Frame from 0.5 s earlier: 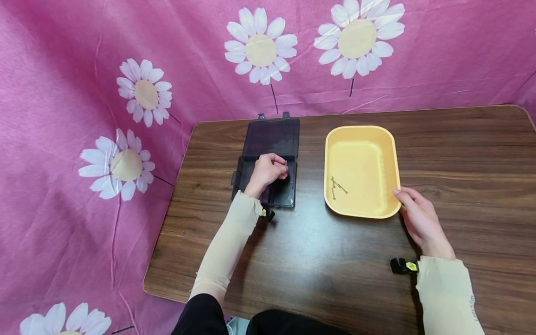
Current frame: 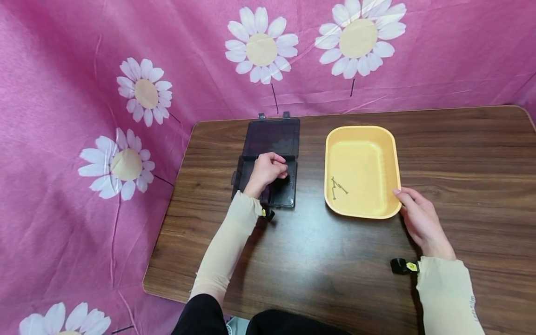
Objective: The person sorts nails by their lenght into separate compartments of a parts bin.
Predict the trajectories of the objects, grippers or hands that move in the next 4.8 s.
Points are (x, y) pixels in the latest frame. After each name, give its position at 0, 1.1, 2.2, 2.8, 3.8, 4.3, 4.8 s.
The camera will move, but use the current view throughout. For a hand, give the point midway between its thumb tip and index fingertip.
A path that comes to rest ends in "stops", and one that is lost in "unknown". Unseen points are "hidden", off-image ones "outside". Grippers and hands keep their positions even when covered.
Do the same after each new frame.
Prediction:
thin metal nail: (342, 188) (342, 188) (342, 188) hidden hidden hidden (368, 179)
left hand: (291, 165) (306, 155) unknown

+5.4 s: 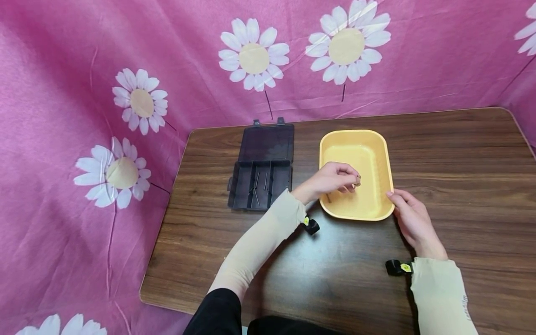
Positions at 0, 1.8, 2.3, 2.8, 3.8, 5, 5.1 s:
thin metal nail: (358, 181) hidden hidden (274, 175) (274, 185) hidden hidden

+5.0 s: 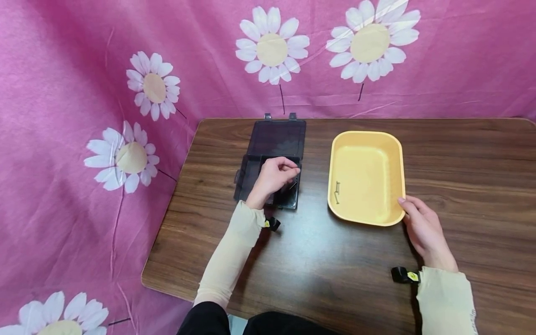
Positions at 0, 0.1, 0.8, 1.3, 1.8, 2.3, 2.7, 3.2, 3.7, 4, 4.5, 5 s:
thin metal nail: (337, 186) (337, 186) hidden hidden hidden hidden hidden hidden hidden (363, 179) (357, 176) (344, 176)
left hand: (305, 170) (311, 169) (356, 175) (359, 188) (361, 184) (363, 186) (363, 190) (367, 191) (376, 183) (374, 181) (368, 177) (353, 175)

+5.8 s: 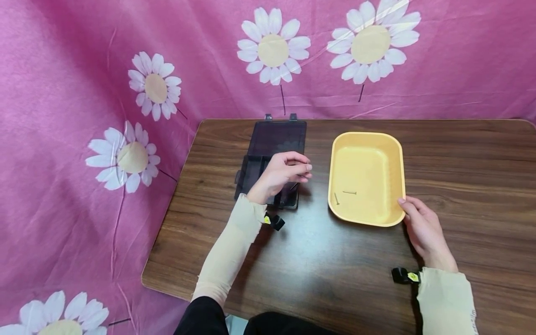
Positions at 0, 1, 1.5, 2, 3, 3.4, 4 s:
thin metal nail: (308, 167) (289, 169) (283, 170) (281, 176) (283, 178) (283, 178) hidden
left hand: (317, 166) (296, 167) (290, 171) (289, 178) stops

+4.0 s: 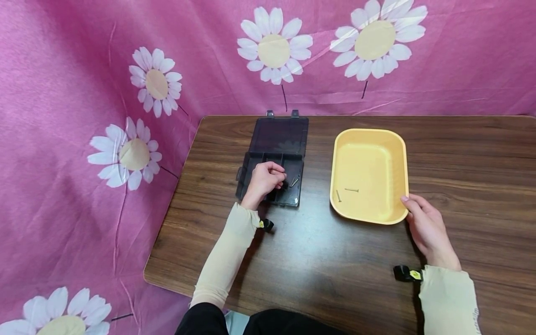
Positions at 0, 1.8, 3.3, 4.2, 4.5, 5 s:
left hand: (291, 174) (365, 190) (368, 189) (369, 191) stops

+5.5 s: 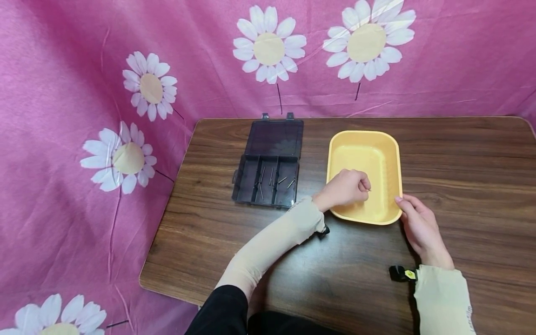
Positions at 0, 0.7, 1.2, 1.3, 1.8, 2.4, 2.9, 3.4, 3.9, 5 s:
thin metal nail: hidden (366, 187) (357, 186) (354, 185) (341, 183) (322, 183) (304, 183) (284, 184) (278, 186) (279, 187)

